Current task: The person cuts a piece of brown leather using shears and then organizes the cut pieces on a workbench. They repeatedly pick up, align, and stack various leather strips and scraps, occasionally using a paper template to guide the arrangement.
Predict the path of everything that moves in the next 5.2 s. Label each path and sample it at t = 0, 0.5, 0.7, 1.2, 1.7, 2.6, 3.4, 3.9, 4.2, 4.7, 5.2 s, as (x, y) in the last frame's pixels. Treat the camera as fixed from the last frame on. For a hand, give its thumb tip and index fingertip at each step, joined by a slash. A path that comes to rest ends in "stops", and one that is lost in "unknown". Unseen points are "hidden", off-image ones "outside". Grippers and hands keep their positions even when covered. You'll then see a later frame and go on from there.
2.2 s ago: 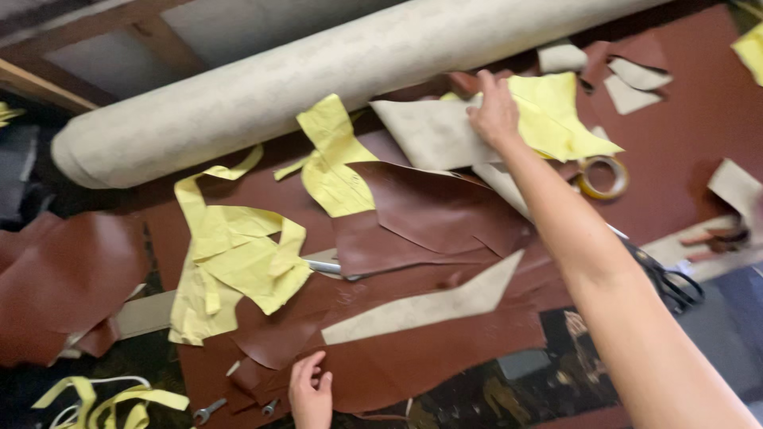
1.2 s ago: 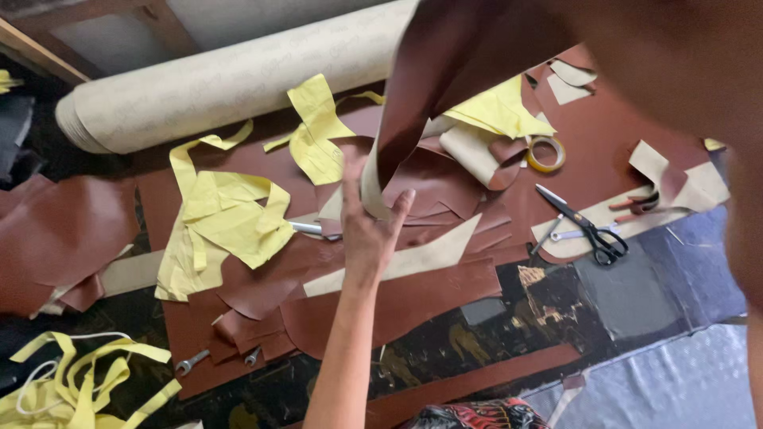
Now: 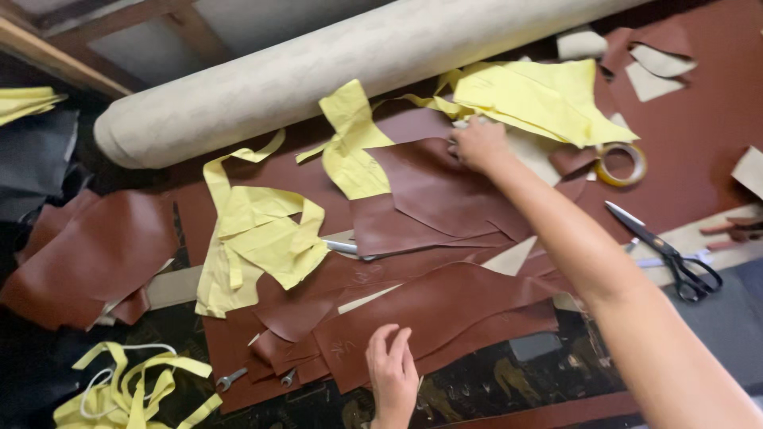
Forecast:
long tapered brown leather strip: (475, 124) (500, 88) (545, 177) (475, 319) (445, 330) (443, 348) stops
long curved brown leather strip: (542, 157) (542, 157) (542, 157) (542, 157) (542, 157) (542, 157) (425, 266) (380, 290) (310, 328) (372, 315) (426, 291)
left hand: (405, 346)/(406, 330) (388, 294)/(379, 275) (419, 255)/(430, 223) (319, 276)/(341, 238) (276, 331)/(263, 313) (242, 368)/(210, 359) (361, 320)/(358, 291) (373, 308)/(360, 288) (257, 313)/(248, 308) (205, 310)/(200, 299) (255, 343)/(263, 336)
right hand: (450, 148)/(455, 134) (508, 81)/(509, 43) (608, 121)/(607, 68) (621, 349)/(609, 326) (621, 297)/(614, 298) (516, 211)/(532, 179) (489, 256)/(484, 233) (395, 269)/(391, 244) (390, 299)/(380, 237) (477, 305)/(467, 287) (539, 278)/(536, 259)

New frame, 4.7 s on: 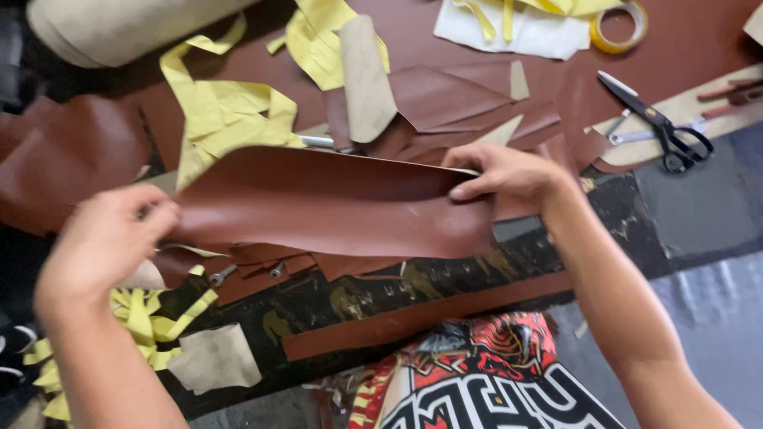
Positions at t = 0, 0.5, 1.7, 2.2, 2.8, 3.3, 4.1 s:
long curved brown leather strip: (334, 203) (410, 194) (377, 167) (377, 167) (377, 167) hidden hidden
short broad brown leather panel: (367, 81) (367, 81) (297, 211) (446, 209) (434, 205) (460, 214) (460, 214)
yellow paper template with strips: (542, 6) (542, 6) (542, 6) (542, 6) (542, 6) outside (383, 46)
left hand: (172, 210)/(168, 201) (250, 254)/(257, 248) (267, 206)/(287, 180) (304, 194)/(295, 178) (348, 229)/(347, 225) (331, 244)/(323, 230) (324, 255)/(319, 244)
right hand: (455, 199)/(447, 183) (530, 178)/(529, 159) (382, 250)/(375, 244) (518, 184)/(516, 183) (522, 171)/(525, 167) (535, 49)/(587, 1) outside

